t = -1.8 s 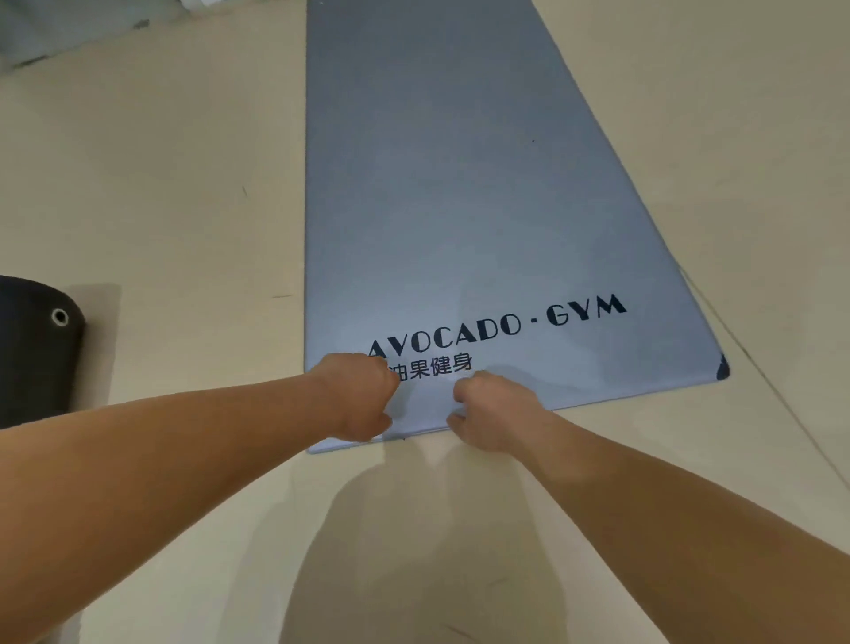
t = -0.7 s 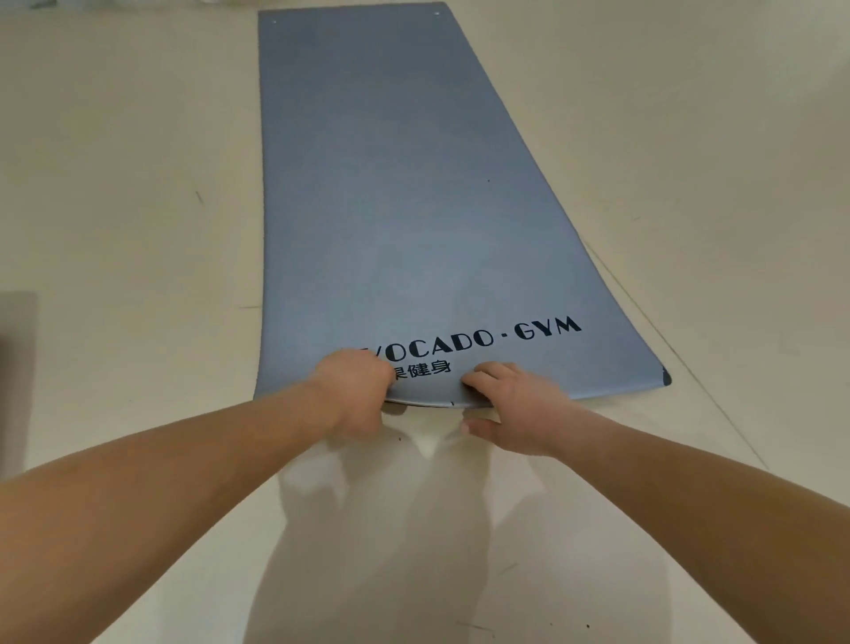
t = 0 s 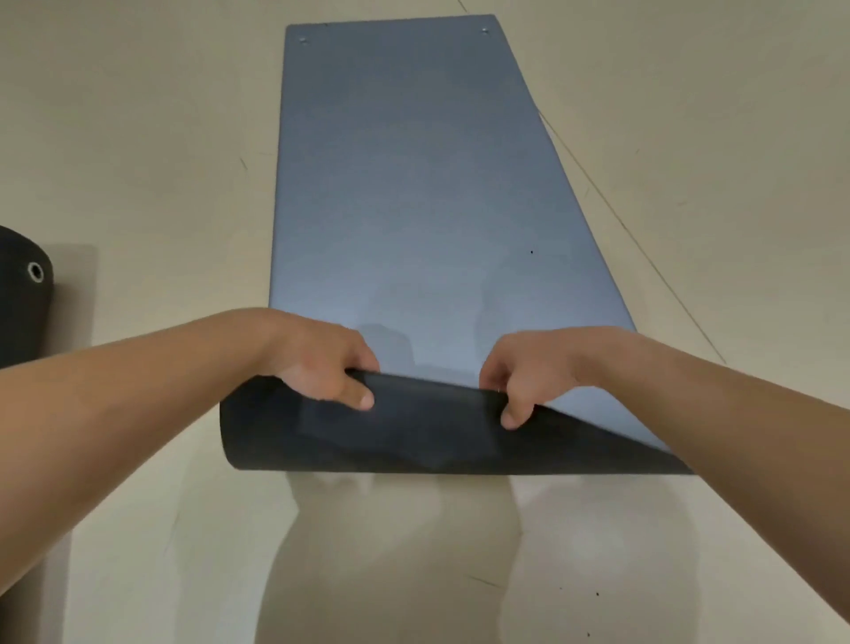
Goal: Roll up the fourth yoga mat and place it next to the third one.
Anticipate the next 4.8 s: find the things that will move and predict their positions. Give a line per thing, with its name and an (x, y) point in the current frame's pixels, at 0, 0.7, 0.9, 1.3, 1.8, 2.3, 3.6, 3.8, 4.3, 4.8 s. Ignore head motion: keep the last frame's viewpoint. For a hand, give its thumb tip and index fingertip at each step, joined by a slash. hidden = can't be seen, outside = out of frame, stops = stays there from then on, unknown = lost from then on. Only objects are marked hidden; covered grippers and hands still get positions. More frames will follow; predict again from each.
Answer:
blue-and-black yoga mat with logo: (432, 285) (436, 280) (435, 281) (431, 293) (433, 310) (426, 309) (433, 295) (436, 307) (443, 339) (436, 315)
left hand: (375, 404)/(368, 409) (400, 403)/(405, 306) (397, 434)/(406, 320) (392, 422)/(413, 324) (381, 454)/(418, 394) (387, 380)/(376, 322) (382, 392)/(400, 301) (385, 398)/(408, 326) (377, 402)/(404, 341) (374, 389)/(383, 304)
right hand: (509, 422)/(501, 415) (473, 418)/(440, 296) (467, 406)/(428, 293) (474, 414)/(442, 316) (502, 439)/(454, 380) (465, 380)/(442, 296) (461, 387)/(434, 283) (476, 395)/(446, 308) (484, 432)/(469, 325) (475, 397)/(457, 296)

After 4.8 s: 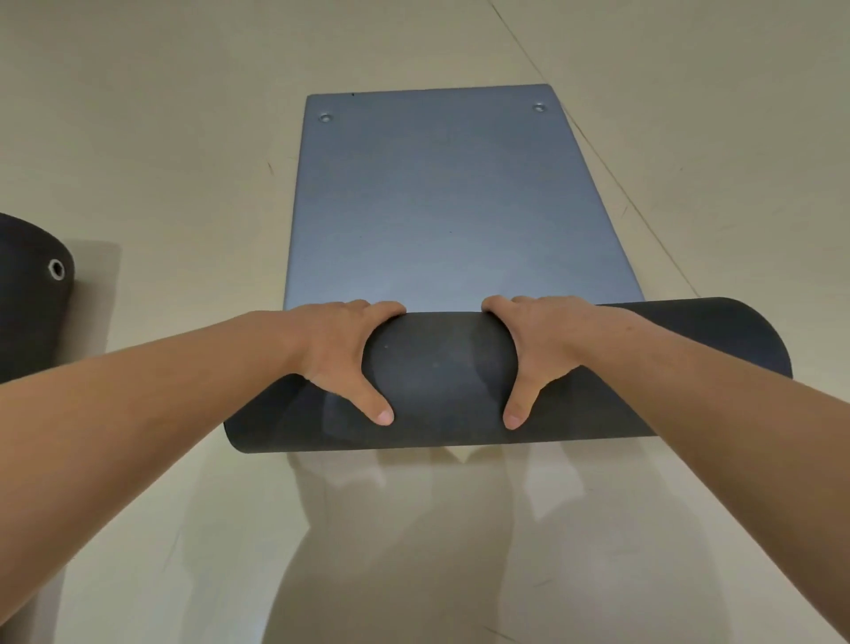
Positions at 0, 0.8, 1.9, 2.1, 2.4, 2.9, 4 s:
blue-and-black yoga mat with logo: (465, 339) (456, 354) (466, 344) (467, 389) (463, 383) (456, 352) (486, 390)
left hand: (394, 418)/(407, 322) (391, 429)/(408, 350) (412, 419)/(426, 349) (399, 456)/(428, 398) (398, 389)/(386, 310) (406, 444)/(410, 317) (391, 407)/(423, 331)
right hand: (505, 434)/(486, 318) (513, 429)/(480, 328) (495, 419)/(470, 326) (517, 464)/(475, 373) (488, 413)/(452, 322) (490, 427)/(451, 295) (501, 485)/(474, 324)

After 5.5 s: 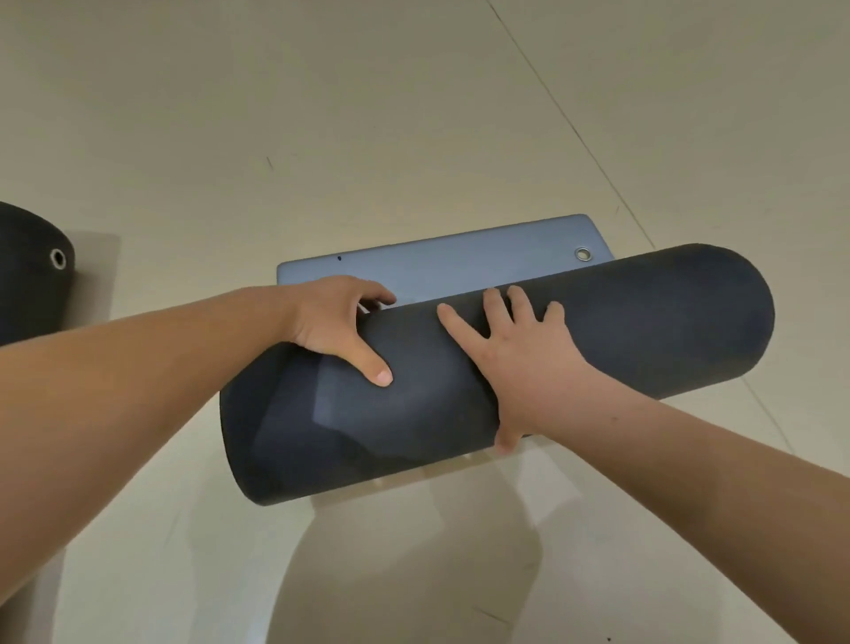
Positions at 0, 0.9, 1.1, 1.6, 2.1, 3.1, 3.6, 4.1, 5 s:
blue-and-black yoga mat with logo: (485, 365) (471, 322) (496, 354) (470, 309) (455, 269) (422, 315) (324, 309) (270, 311) (186, 353)
left hand: (390, 386)/(398, 310) (369, 385)/(392, 289) (417, 445)/(419, 350) (372, 342)/(359, 277) (341, 341)/(346, 256) (370, 331)/(354, 291) (302, 301)/(288, 267) (214, 323)/(173, 284) (6, 383)/(61, 405)
right hand: (488, 451)/(440, 297) (463, 392)/(430, 260) (513, 404)/(446, 293) (442, 378)/(413, 260) (420, 293)/(513, 264) (435, 289)/(482, 273) (341, 309)/(319, 268) (249, 319)/(282, 351) (71, 375)/(163, 361)

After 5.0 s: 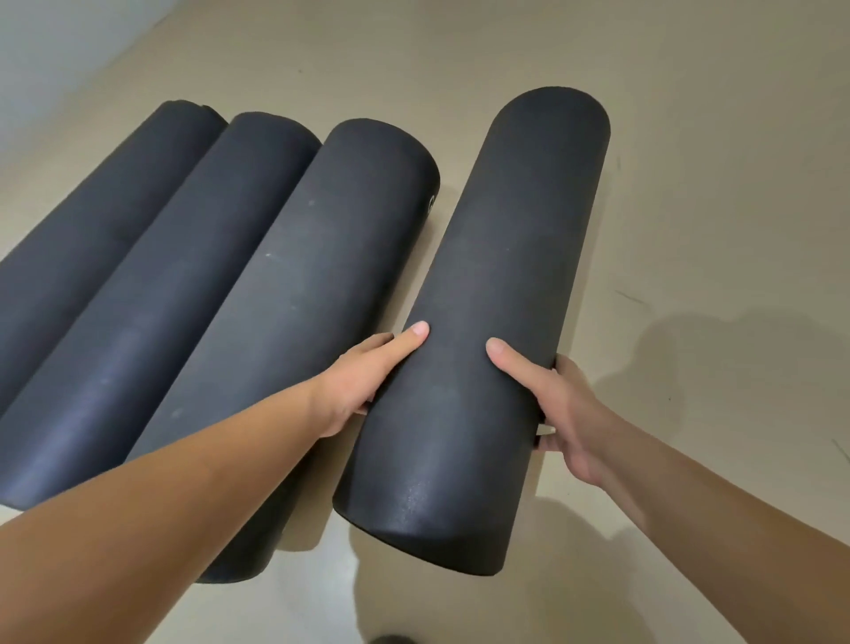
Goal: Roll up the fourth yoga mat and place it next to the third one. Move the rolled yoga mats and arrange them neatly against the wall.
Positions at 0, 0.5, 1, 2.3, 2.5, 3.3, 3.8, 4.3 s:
blue-and-black yoga mat with logo: (485, 325) (446, 354) (444, 361) (441, 345) stops
left hand: (428, 320)/(426, 344) (458, 388)/(399, 364) (418, 391)/(400, 370) (535, 340)/(518, 291) (718, 140)/(635, 106) unknown
right hand: (490, 344)/(517, 347) (477, 359)/(513, 357) (455, 373)/(484, 389) (583, 377)/(580, 392) (835, 92)/(794, 164) unknown

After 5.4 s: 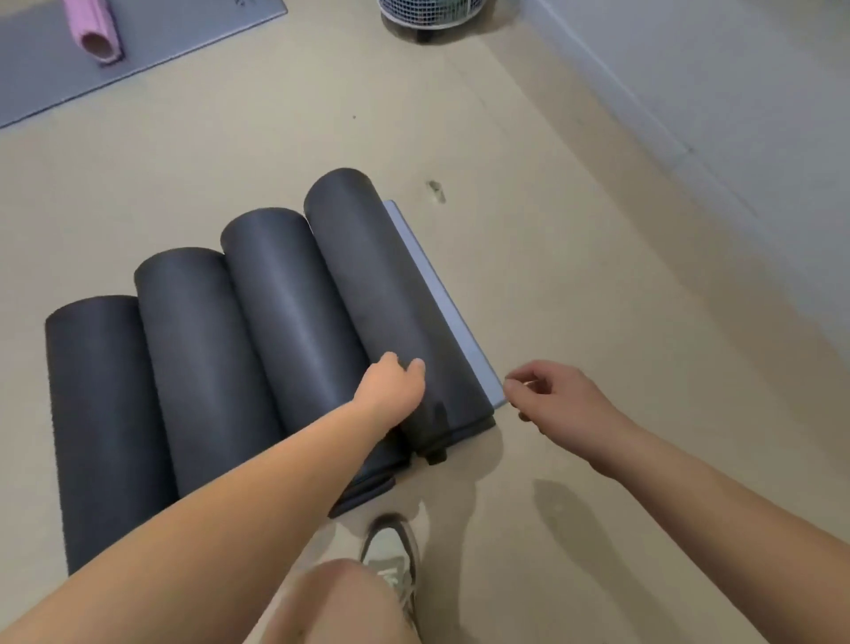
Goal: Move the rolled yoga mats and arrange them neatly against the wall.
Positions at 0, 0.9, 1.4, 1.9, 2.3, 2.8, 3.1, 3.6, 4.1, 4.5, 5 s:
rolled dark gray yoga mat: (398, 305) (438, 310) (492, 313) (646, 392) (711, 483) (684, 523) (676, 531) (733, 539) outside outside outside
left hand: (414, 357)/(395, 361) (443, 328)/(416, 328) (486, 328)/(462, 345) (646, 416)/(603, 355) (634, 500)/(689, 439) (610, 464)/(689, 416) (595, 481)/(660, 429) (638, 479)/(723, 437) (770, 500)/(815, 427) (746, 475)/(714, 401) (720, 504)/(692, 433)
right hand: (509, 386)/(503, 389) (449, 383)/(492, 336) (518, 380)/(541, 342) (603, 461)/(622, 471) (701, 493)/(702, 409) (628, 526)/(671, 444) (688, 587)/(703, 467) (727, 572)/(757, 481) outside (785, 593)/outside (827, 591)/outside

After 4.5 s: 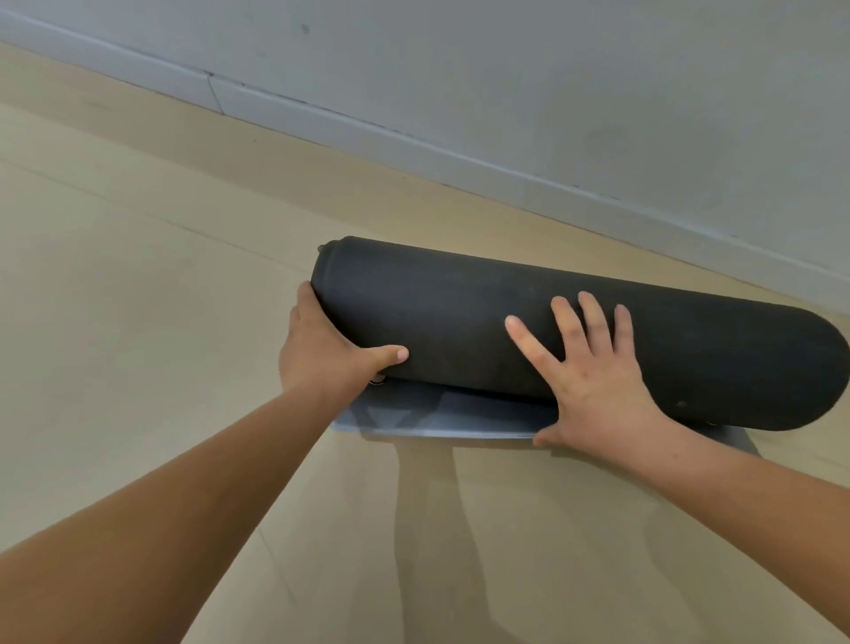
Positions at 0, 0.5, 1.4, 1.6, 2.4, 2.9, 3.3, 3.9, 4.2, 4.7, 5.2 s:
rolled dark gray yoga mat: (564, 339) (568, 377) (742, 345) (740, 343) (807, 278) (819, 262) (799, 275) hidden hidden hidden hidden
left hand: (406, 349)/(328, 293) (411, 404)/(336, 346) (530, 273)/(469, 248) (517, 283)/(484, 271) (595, 221)/(550, 206) (584, 210)/(555, 187) (507, 293)/(487, 273) outside/(0, 430) outside outside outside
right hand: (530, 442)/(523, 310) (535, 411)/(489, 271) (669, 396)/(662, 284) (676, 410)/(695, 267) (732, 331)/(730, 232) (745, 304)/(733, 204) (604, 303)/(608, 292) (29, 429)/(59, 383) outside outside outside

